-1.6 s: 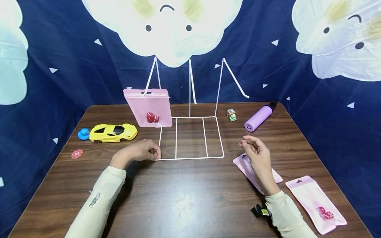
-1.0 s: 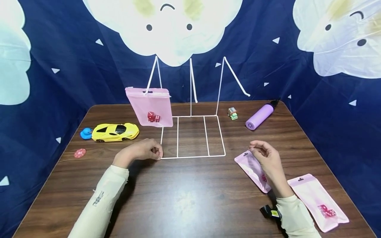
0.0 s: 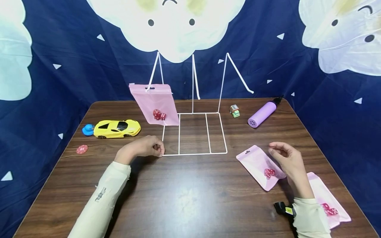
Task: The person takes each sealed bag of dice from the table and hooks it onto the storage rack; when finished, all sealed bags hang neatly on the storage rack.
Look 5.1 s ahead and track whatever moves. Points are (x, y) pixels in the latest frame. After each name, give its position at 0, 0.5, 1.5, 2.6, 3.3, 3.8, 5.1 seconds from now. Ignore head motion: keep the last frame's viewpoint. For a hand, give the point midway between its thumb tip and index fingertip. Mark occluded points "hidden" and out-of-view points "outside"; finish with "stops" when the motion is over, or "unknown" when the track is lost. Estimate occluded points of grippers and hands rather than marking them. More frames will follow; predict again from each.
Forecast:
pink sealed bag of red dice: (261, 167) (261, 167) (261, 167) (261, 168) (262, 168) (262, 164) (273, 148)
right hand: (265, 148) (272, 156) (269, 160) (267, 161) (268, 162) (271, 158) (285, 147)

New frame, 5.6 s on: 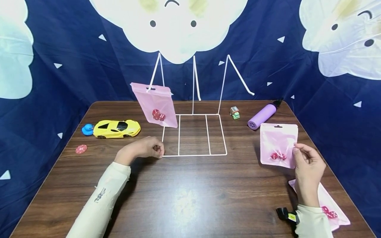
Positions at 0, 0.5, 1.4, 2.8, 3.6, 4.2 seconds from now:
pink sealed bag of red dice: (279, 145) (284, 141) (294, 131) (290, 126) (270, 124) (239, 122)
right hand: (291, 146) (297, 143) (307, 134) (305, 129) (284, 126) (255, 123)

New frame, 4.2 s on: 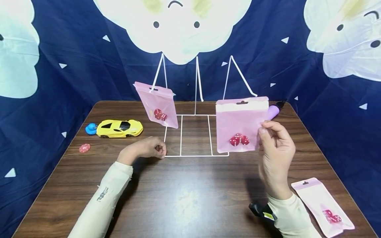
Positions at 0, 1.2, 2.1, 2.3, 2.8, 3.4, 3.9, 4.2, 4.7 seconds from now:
pink sealed bag of red dice: (241, 125) (208, 124) (204, 120) (200, 108) stops
right hand: (257, 125) (225, 124) (220, 122) (224, 120) (227, 119) (228, 119) (228, 122) (231, 126) (241, 134)

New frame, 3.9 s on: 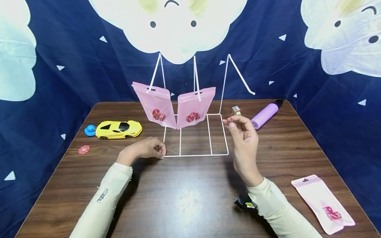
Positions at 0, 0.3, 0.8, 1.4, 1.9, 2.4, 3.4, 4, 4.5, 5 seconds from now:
right hand: (226, 121) (230, 125) (239, 133) (252, 142) (260, 146) (263, 149) (276, 155) (287, 158) (301, 163) (317, 169)

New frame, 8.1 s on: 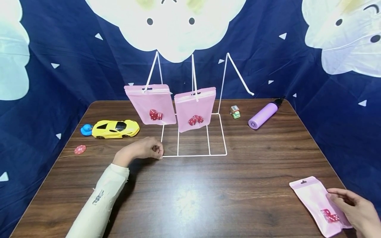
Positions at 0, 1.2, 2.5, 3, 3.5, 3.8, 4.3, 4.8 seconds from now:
pink sealed bag of red dice: (320, 206) (321, 198) (320, 160) (315, 144) (311, 136) (308, 132) (303, 125) (301, 122)
right hand: (325, 194) (331, 186) (340, 160) (335, 144) (330, 136) (327, 132) (322, 125) (320, 122)

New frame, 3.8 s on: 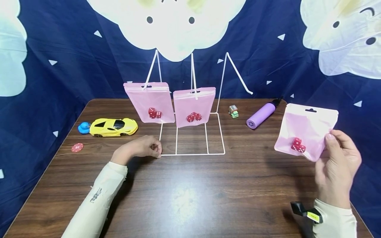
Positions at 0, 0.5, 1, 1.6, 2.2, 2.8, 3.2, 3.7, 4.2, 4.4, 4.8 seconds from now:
pink sealed bag of red dice: (305, 132) (301, 124) (298, 122) (285, 120) (264, 118) (256, 118) (251, 117) (249, 116) (249, 116) (249, 116) (247, 112)
right hand: (323, 132) (319, 125) (317, 122) (303, 120) (282, 116) (274, 115) (268, 114) (266, 113) stops

